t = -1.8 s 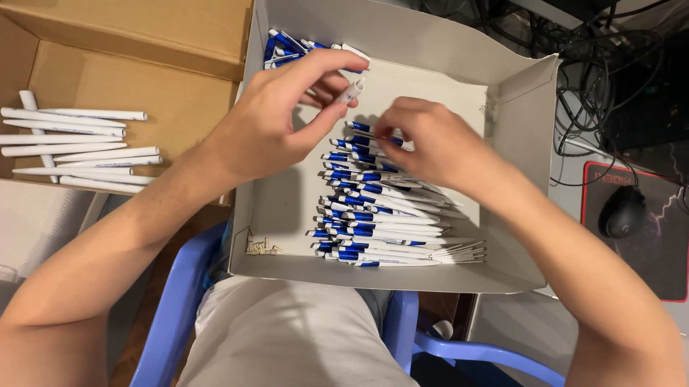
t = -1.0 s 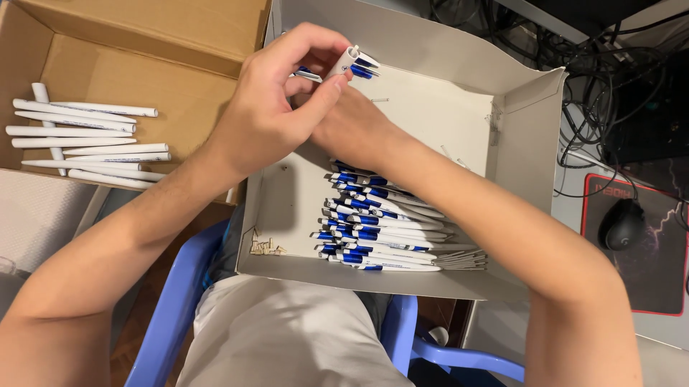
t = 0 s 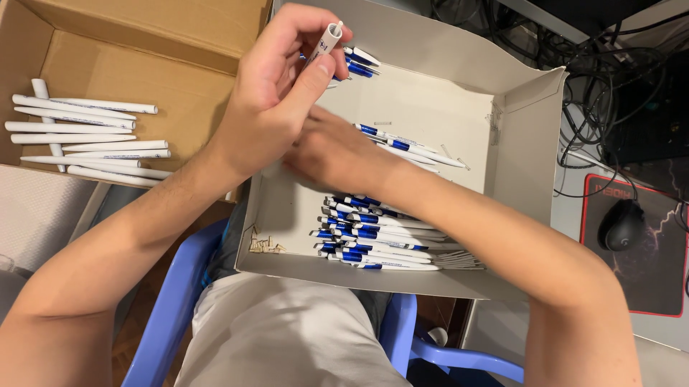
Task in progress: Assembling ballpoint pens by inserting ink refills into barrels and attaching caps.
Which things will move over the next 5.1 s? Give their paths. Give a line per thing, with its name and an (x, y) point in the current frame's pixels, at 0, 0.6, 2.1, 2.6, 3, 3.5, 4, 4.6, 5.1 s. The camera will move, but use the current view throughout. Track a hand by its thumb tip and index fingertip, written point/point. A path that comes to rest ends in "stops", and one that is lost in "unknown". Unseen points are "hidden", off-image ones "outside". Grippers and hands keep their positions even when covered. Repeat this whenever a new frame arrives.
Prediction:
white pen barrel: (325, 45) (392, 110) (376, 135) (373, 134) (375, 135) (377, 137) (381, 144) (383, 145) (379, 128)
blue pen cap with clip: hidden (423, 119) (416, 140) (413, 139) (409, 145) stops
left hand: (326, 55)/(340, 39) (425, 162)/(416, 115) (411, 151)/(406, 116) (412, 153)/(400, 114) (408, 155)/(399, 119) (414, 157)/(404, 121) (415, 165)/(405, 126) (411, 168)/(404, 126) (417, 149)/(397, 123)
right hand: (288, 151)/(290, 158) (418, 72)/(407, 79) (421, 133)/(424, 131) (427, 136)/(420, 131) (416, 147)/(413, 144) (421, 150)/(414, 144) (412, 147)/(419, 144) (416, 149)/(413, 151) (406, 175)/(415, 134)

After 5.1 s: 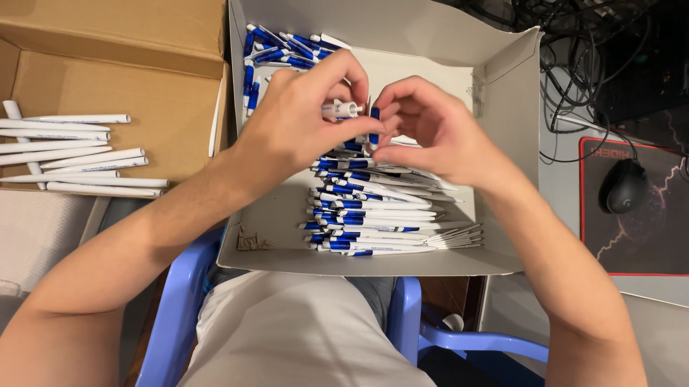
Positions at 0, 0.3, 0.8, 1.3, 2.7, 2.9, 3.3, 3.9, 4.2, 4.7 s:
white pen barrel: (339, 110) (350, 89) (382, 129) (390, 147) (387, 148) (388, 150) (384, 152) (379, 150) (383, 157) (389, 155)
blue pen cap with clip: (374, 125) (419, 84) (434, 140) (421, 150) (430, 154) (429, 154) (428, 161) stops
left hand: (382, 127)/(355, 102) (367, 96)/(366, 83) (377, 131)/(390, 115) (382, 150)/(396, 141) (380, 148)/(366, 149) (380, 154)/(365, 148) (376, 155)/(360, 151) (375, 156)/(356, 152) (381, 163)/(358, 159) (381, 159)/(362, 157)
right hand: (376, 155)/(379, 112) (416, 101)/(412, 75) (443, 146)/(431, 127) (430, 158)/(417, 135) (429, 160)/(424, 159) (446, 144)/(424, 162) (449, 146)/(439, 200) (429, 170)/(426, 150) (441, 160)/(427, 173) (433, 161)/(421, 161)

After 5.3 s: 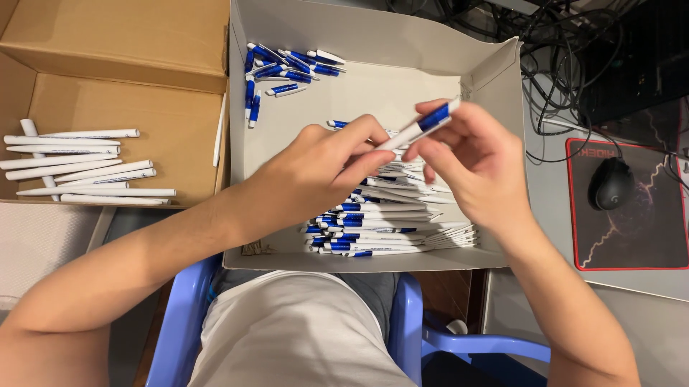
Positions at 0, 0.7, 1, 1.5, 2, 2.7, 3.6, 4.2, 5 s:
white pen barrel: (394, 142) (429, 169) (393, 168) hidden hidden hidden hidden hidden hidden
blue pen cap with clip: (435, 116) (410, 108) (364, 157) hidden hidden hidden hidden hidden hidden
thin ink refill: hidden hidden hidden hidden hidden (456, 218) (421, 137) (427, 136) (426, 146)
small metal spring: hidden hidden hidden hidden hidden (351, 102) (368, 114) (384, 125) (394, 141)
left hand: (386, 160)/(376, 160) (315, 101)/(314, 110) (350, 109)/(347, 107) (347, 104)/(352, 114) (345, 92)/(358, 99) (337, 101)/(344, 105) (402, 161)/(398, 170) (380, 128)/(376, 131) (386, 136)/(387, 138)
right hand: (421, 140)/(418, 128) (410, 123)/(399, 101) (372, 175)/(357, 143) (352, 208)/(352, 187) (459, 212)/(460, 219) (483, 214)/(490, 217) (427, 137)/(425, 123) (426, 136)/(418, 131) (399, 145)/(396, 134)

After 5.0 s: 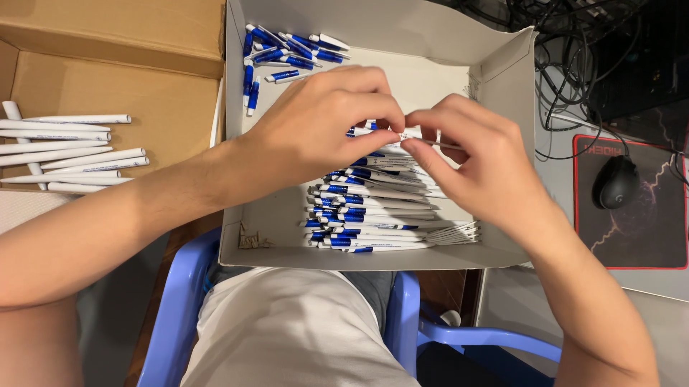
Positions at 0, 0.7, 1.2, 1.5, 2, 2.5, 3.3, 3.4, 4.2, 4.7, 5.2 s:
thin ink refill: (436, 143) (439, 123) (434, 128) (429, 129) (430, 129) (436, 117) (396, 128) (403, 127) hidden hidden hidden
white pen barrel: (79, 119) (79, 119) (79, 119) (79, 119) (110, 117) (176, 57) (342, 135) (342, 133) (317, 65) (310, 67) (291, 20)
small metal spring: (403, 137) (416, 110) (410, 117) (399, 120) (400, 122) (408, 111) hidden hidden hidden hidden hidden
left hand: (394, 130)/(395, 133) (262, 47)/(267, 62) unknown
right hand: (407, 140)/(405, 129) (425, 119)/(432, 124) (419, 123)/(420, 124) (410, 125)/(409, 129) (413, 129)/(409, 130) (424, 115)/(418, 118) (392, 131)/(374, 108) (394, 132)/(374, 99) (279, 211)/(296, 208) (239, 214)/(257, 215) (255, 207)/(254, 197)

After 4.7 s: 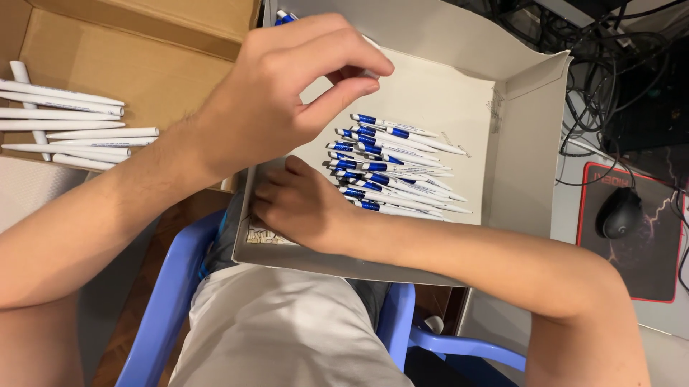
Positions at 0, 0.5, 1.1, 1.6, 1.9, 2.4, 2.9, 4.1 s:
white pen barrel: (364, 73) (357, 23) (335, 21) (316, 20) (388, 71) (386, 93) (376, 91) (405, 87)
blue pen cap with clip: hidden hidden hidden hidden (423, 104) (431, 115) (430, 104) (456, 109)
left hand: (376, 73)/(380, 75) (358, 35)/(354, 29) (345, 8)/(358, 14) (360, 1)/(362, 24) (427, 115)/(421, 84) (428, 118)/(446, 95) (425, 104)/(420, 102) (404, 113)/(431, 86)
right hand: (252, 209)/(270, 211) (272, 204)/(273, 195) (288, 93)/(274, 92) (315, 79)/(300, 87) (427, 101)/(422, 108) (449, 122)/(448, 101) (464, 106)/(463, 97) (461, 104)/(473, 85)

